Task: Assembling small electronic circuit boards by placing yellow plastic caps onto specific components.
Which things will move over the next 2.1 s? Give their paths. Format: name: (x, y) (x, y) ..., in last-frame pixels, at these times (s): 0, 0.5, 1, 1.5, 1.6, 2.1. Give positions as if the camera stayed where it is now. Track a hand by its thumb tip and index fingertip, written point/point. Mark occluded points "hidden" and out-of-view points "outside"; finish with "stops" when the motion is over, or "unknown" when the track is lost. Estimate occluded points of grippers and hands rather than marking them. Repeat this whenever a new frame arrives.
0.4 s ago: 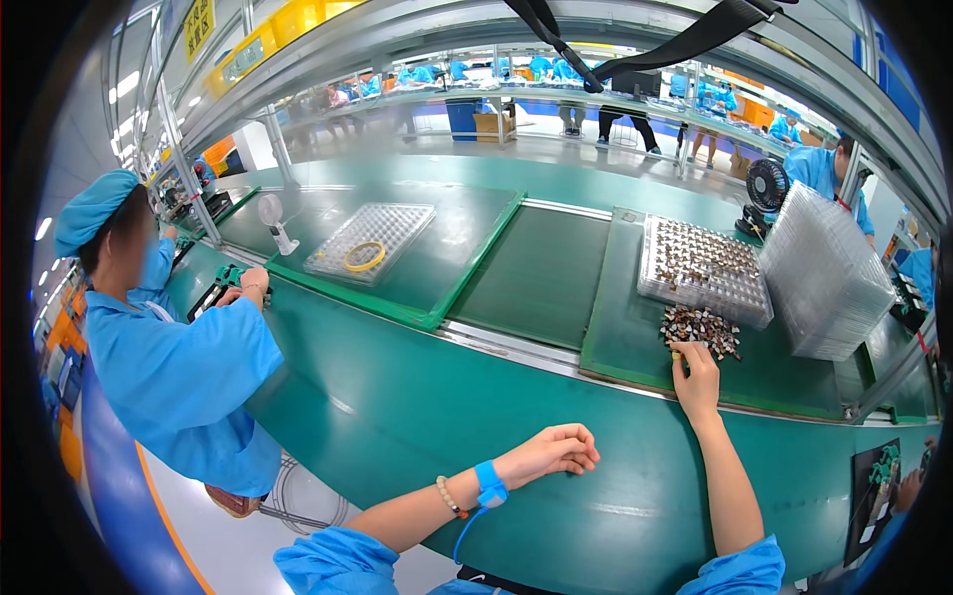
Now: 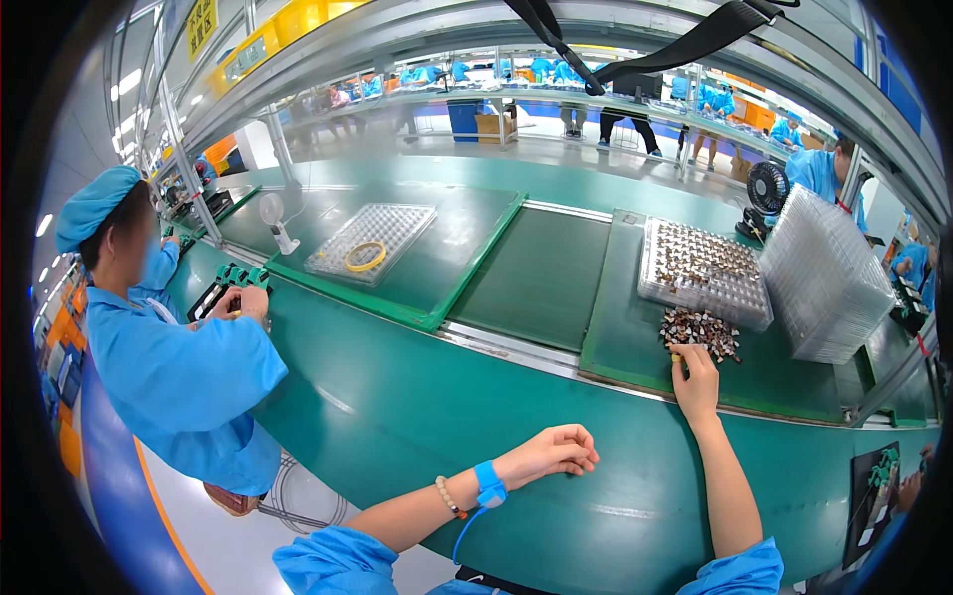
black tray with three green-clamp circuit board fixtures: (225, 299) (225, 299) (225, 299) (225, 299) (225, 299) (367, 389)
left hand: (587, 448)/(589, 451) (586, 445)/(589, 452) (585, 444)/(588, 449) (585, 449)/(587, 449) (575, 452)/(577, 445) (289, 354)/(281, 350)

